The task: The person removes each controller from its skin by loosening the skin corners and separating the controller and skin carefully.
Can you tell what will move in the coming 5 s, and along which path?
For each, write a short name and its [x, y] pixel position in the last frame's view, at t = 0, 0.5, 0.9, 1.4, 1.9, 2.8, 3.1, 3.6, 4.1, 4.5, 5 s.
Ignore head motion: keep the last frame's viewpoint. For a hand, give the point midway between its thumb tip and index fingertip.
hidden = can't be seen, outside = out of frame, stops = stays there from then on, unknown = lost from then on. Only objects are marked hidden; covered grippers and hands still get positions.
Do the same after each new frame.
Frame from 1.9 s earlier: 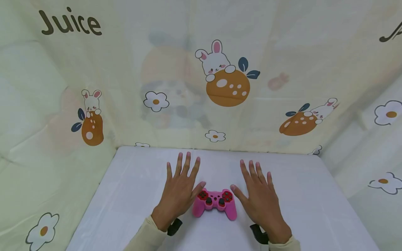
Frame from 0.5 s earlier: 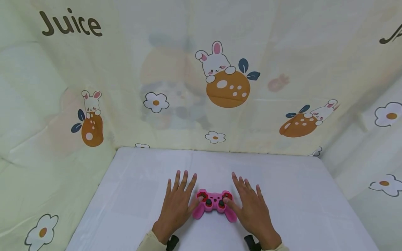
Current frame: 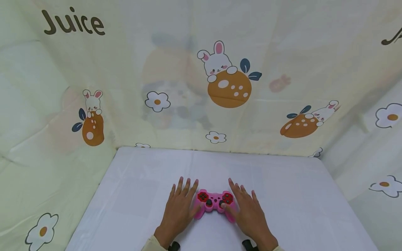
left hand: [207, 190] [207, 192] [208, 193] [209, 195] [208, 197] [207, 199] stops
right hand: [231, 189] [229, 193] [230, 195] [232, 198] [233, 198] [233, 200] [232, 200] stops

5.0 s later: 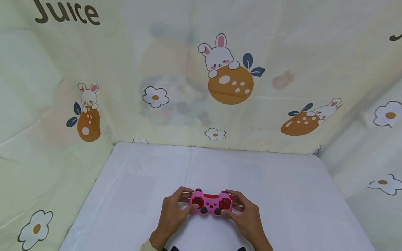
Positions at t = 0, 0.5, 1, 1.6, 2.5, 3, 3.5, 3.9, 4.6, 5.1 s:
pink silicone controller skin: [211, 204] [211, 205] [209, 205] [209, 205] [209, 209] [210, 211] [210, 212] stops
left hand: [204, 196] [204, 195] [203, 196] [202, 197] [207, 198] [213, 203] [213, 205] stops
right hand: [229, 198] [230, 197] [230, 197] [229, 198] [229, 200] [227, 202] [224, 204] [222, 205] [224, 205] [224, 208]

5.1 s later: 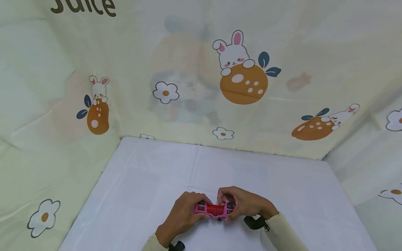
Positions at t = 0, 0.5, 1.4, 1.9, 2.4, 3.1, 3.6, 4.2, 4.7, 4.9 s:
right hand: [229, 210] [229, 214] [231, 207] [233, 207] [236, 208] [235, 210] [239, 212] [241, 211] [241, 211] [240, 207]

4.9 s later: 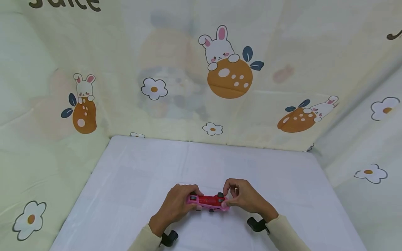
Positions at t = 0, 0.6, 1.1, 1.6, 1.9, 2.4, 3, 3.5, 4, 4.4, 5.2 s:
left hand: [208, 200] [208, 199] [210, 197] [209, 197] [208, 198] [206, 198] [206, 196] [203, 192] [207, 194] [204, 195] [200, 195]
right hand: [229, 198] [218, 199] [219, 199] [219, 199] [219, 200] [219, 202] [219, 202] [219, 198] stops

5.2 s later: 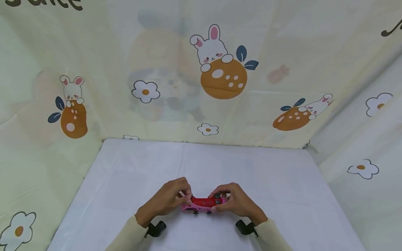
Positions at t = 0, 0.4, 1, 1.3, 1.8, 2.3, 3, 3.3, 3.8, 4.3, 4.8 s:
red game controller: [204, 202] [204, 201] [203, 196] [203, 193] [203, 193] [203, 190] [203, 189] [203, 190] stops
pink silicone controller skin: [203, 208] [203, 207] [202, 202] [202, 199] [203, 199] [203, 196] stops
left hand: [197, 199] [193, 200] [195, 195] [195, 191] [195, 192] [196, 188] [195, 185] [194, 183] [194, 189] stops
right hand: [217, 201] [216, 199] [218, 190] [224, 189] [227, 193] [226, 190] [227, 191] [226, 192] stops

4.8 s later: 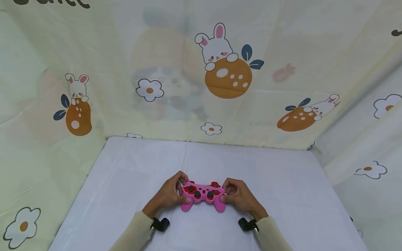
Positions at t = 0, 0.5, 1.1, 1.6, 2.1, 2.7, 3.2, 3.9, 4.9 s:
left hand: [197, 188] [196, 188] [199, 189] [199, 191] [197, 192] [197, 191] [194, 193] [195, 192] [211, 190]
right hand: [227, 193] [228, 193] [228, 193] [228, 193] [228, 193] [228, 193] [227, 193] [228, 193] [211, 192]

